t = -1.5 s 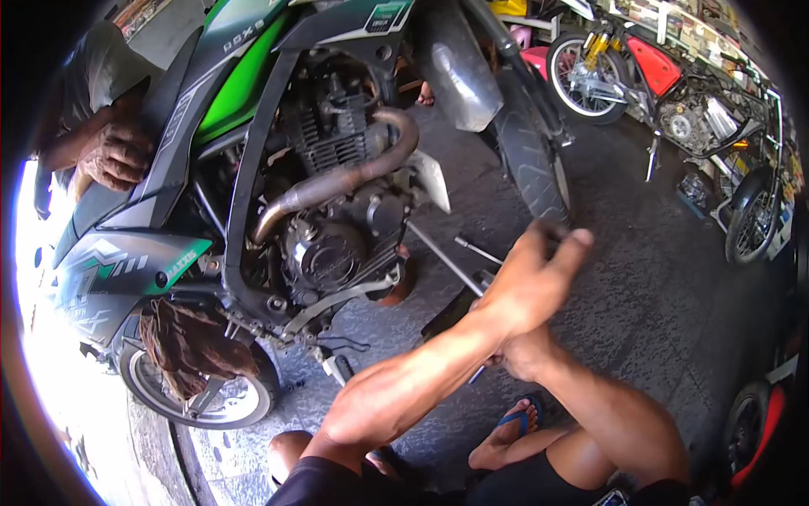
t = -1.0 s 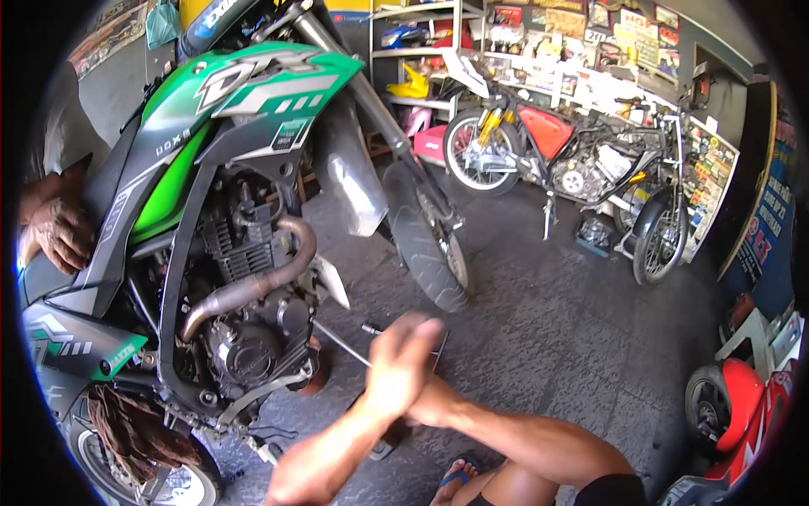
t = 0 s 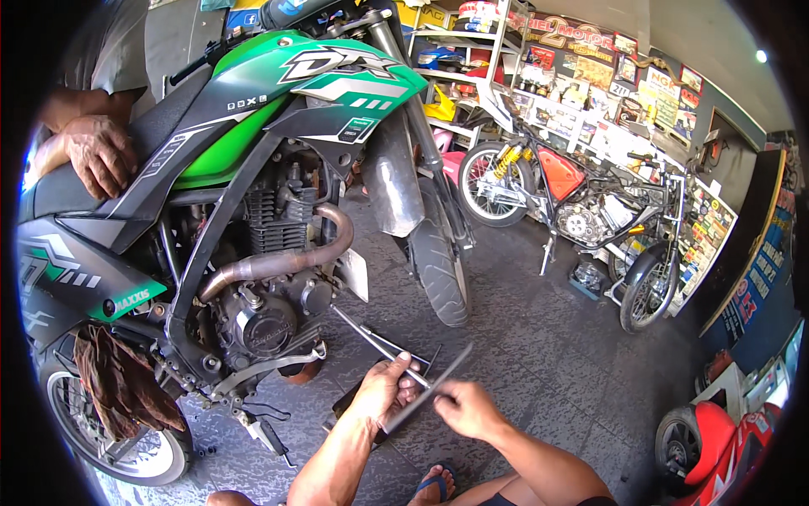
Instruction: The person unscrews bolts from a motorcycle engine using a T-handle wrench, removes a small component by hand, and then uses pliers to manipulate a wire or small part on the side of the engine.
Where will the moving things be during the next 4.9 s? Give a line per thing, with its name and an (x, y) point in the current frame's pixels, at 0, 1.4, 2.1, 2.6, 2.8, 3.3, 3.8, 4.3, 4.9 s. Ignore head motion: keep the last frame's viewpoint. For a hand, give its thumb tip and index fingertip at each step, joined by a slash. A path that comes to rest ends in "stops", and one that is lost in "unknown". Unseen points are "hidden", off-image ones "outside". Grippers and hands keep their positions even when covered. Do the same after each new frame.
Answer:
large steel T-handle wrench: (394, 358) (387, 368) (383, 375) (377, 341) (382, 333) (380, 330) (377, 337) (381, 336) (385, 333)
left hand: (405, 353)/(414, 367) (396, 347)/(394, 360) (367, 338)/(378, 359) (352, 307)/(372, 328) (352, 306)/(377, 323) (494, 347)/(458, 324) (362, 332)/(391, 351) (410, 332)/(421, 354) (417, 326)/(418, 338)
right hand: (437, 400)/(427, 387) (418, 484)/(423, 475) outside/(423, 501) (416, 443)/(413, 434) (422, 382)/(406, 382) (415, 343)/(387, 350) (412, 369)/(409, 350) (433, 392)/(426, 371) (456, 423)/(458, 418)

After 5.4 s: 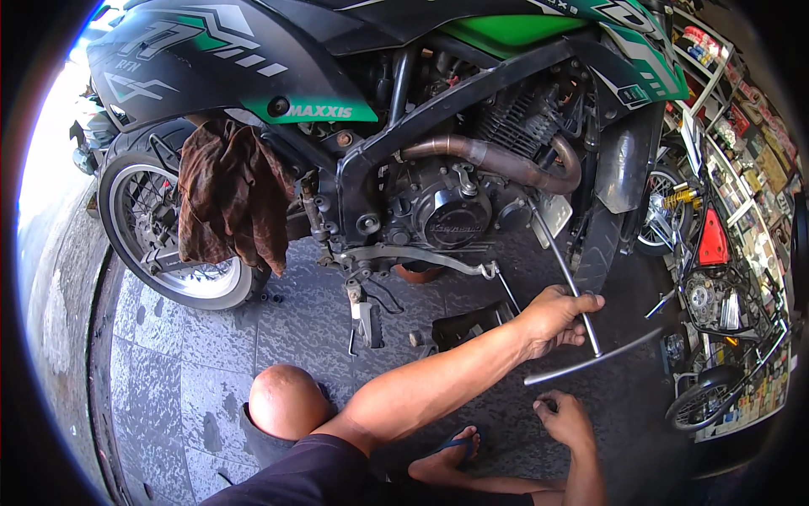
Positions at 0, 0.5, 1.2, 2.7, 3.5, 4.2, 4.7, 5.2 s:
large steel T-handle wrench: (573, 288) (574, 288) (572, 286) (563, 276) (558, 277) (568, 274) (571, 273) (563, 281)
left hand: (602, 295)/(593, 306) (598, 288)/(591, 303) (566, 259)/(577, 286) (676, 301)/(643, 321) (588, 299)/(590, 329) (604, 290)/(602, 311) (604, 291)/(601, 306) (591, 287)/(587, 301)
right hand: (537, 404)/(542, 400) (537, 403)/(542, 398) (532, 407)/(538, 399) (568, 330)/(556, 328) (592, 366)/(605, 335) (566, 411)/(566, 408) (561, 425)/(565, 419) (551, 402)/(554, 400)

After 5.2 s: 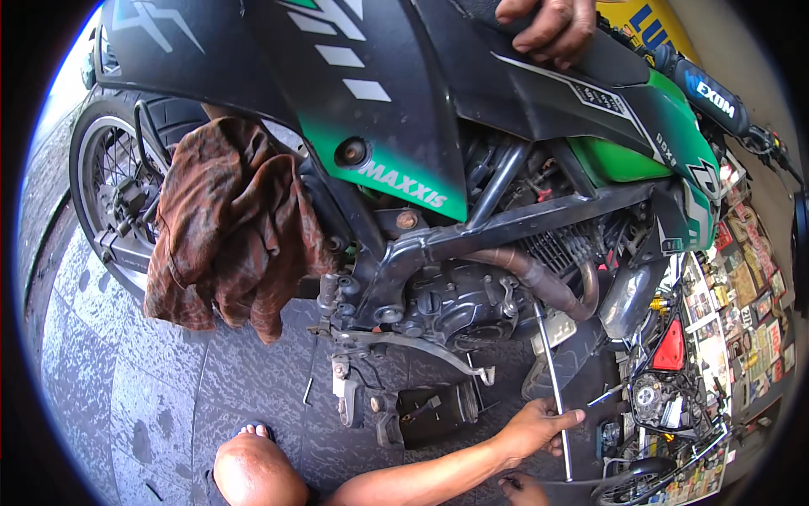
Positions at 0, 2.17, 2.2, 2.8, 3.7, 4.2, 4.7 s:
large steel T-handle wrench: (557, 398) (543, 405) (541, 402) (549, 397) (561, 406) (552, 401) (551, 406)
left hand: (585, 411)/(573, 418) (627, 480)/(610, 442) (632, 494)/(613, 461) (575, 418)/(576, 443) (592, 442)/(584, 461) (588, 435)/(580, 441) (589, 431)/(575, 434)
right hand: (501, 482)/(502, 479) (555, 448)/(534, 440) (550, 450)/(531, 441) (566, 460)/(581, 447) outside/(535, 485) (526, 496)/(526, 493) (504, 500)/(509, 496)

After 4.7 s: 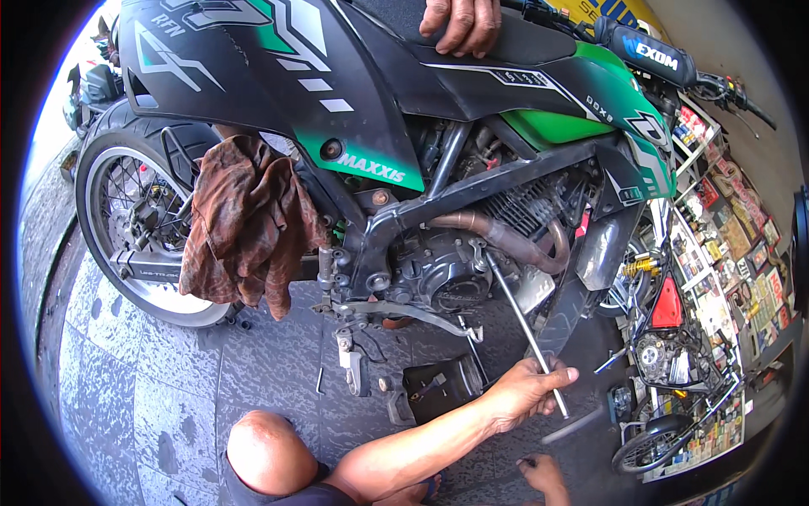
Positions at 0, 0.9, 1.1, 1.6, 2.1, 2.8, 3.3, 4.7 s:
large steel T-handle wrench: (536, 350) (533, 349) (531, 354) (514, 351) (512, 379) (379, 402) hidden (424, 408)
orange oil drain pan: (396, 323) (396, 323) (396, 323) (396, 323) (396, 323) (396, 323) (403, 306) (396, 307)
left hand: (575, 370)/(564, 376) (557, 337)/(549, 358) (544, 335)/(545, 367) (527, 337)/(535, 373) (533, 380)/(531, 412) (371, 351)/(372, 390) unknown
right hand: (519, 464)/(524, 461) (505, 467)/(513, 463) (504, 470)/(512, 465) (496, 466)/(499, 465) (400, 436)/(400, 443) (374, 323)/(362, 334) (377, 311)/(368, 320) (364, 340)/(354, 351)

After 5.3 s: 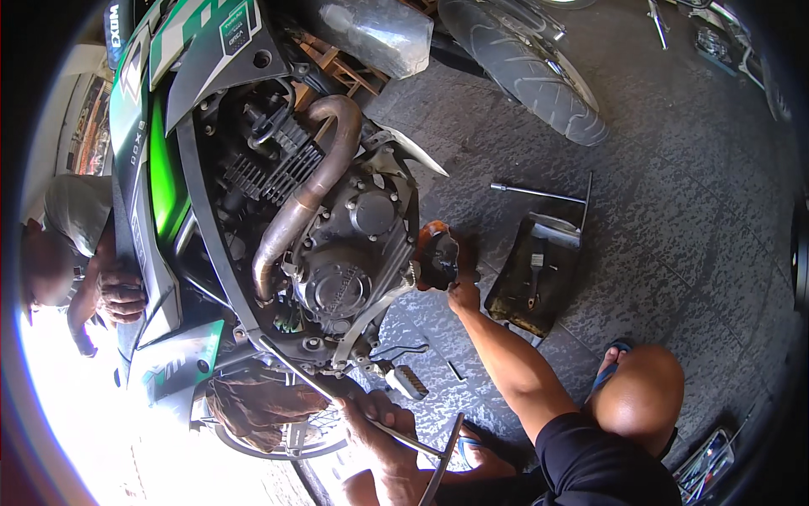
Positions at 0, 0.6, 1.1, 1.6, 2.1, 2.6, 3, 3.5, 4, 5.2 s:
large steel T-handle wrench: (360, 412) (368, 413) (383, 372) (370, 333) (364, 316) (333, 361) (375, 320) (357, 328) (347, 295) (333, 336)
orange oil drain pan: (440, 257) (442, 263) (440, 288) stops
left hand: (334, 396)/(366, 412) (340, 392)/(374, 411) (365, 355)/(403, 373) (340, 319)/(392, 330) (331, 312)/(369, 323) (263, 350)/(310, 338) (563, 344)/(527, 284) (284, 369)/(307, 362) (373, 314)/(412, 334) (313, 359)/(361, 343)
right hand: (450, 282)/(456, 291) (463, 263)/(474, 265) (483, 278)/(489, 282) (499, 296)/(498, 305) (488, 418)/(489, 382) (384, 392)/(352, 412) (417, 375)/(414, 399) (423, 383)/(411, 368) (419, 466)/(421, 418) (639, 307)/(649, 290)

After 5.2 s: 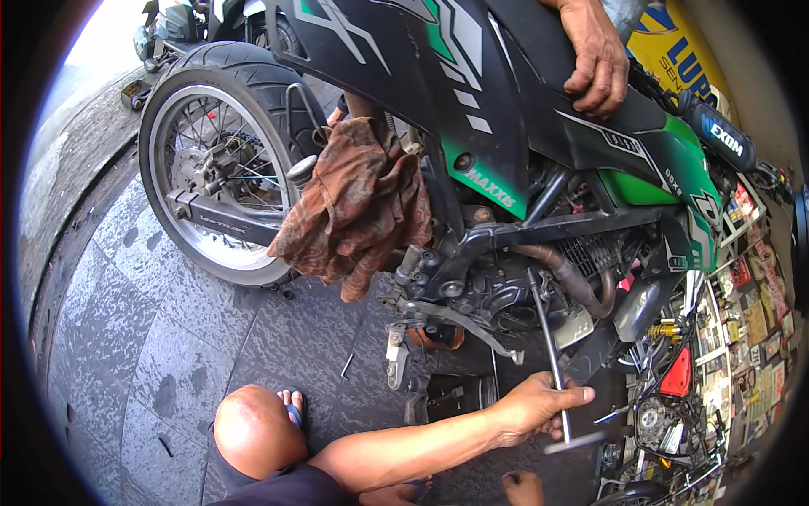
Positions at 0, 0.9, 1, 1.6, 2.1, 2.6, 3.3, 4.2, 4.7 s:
large steel T-handle wrench: (554, 364) (554, 370) (553, 370) (550, 366) (539, 372) (524, 369) (522, 377) (536, 374) (526, 369)
left hand: (591, 388)/(578, 395) (589, 375)/(571, 396) (588, 373)/(570, 393) (579, 363)/(566, 388) (551, 353)/(551, 390) (527, 343)/(533, 378) (569, 380)/(534, 323) (556, 399)/(550, 412) (548, 390)/(543, 413)
right hand: (505, 474)/(508, 474) (492, 476)/(501, 470) (492, 473)/(504, 467) (487, 475)/(493, 469) (490, 477)/(498, 472) (514, 478)/(500, 460) (532, 429)/(517, 410) (548, 429)/(559, 417) (505, 474)/(514, 461)

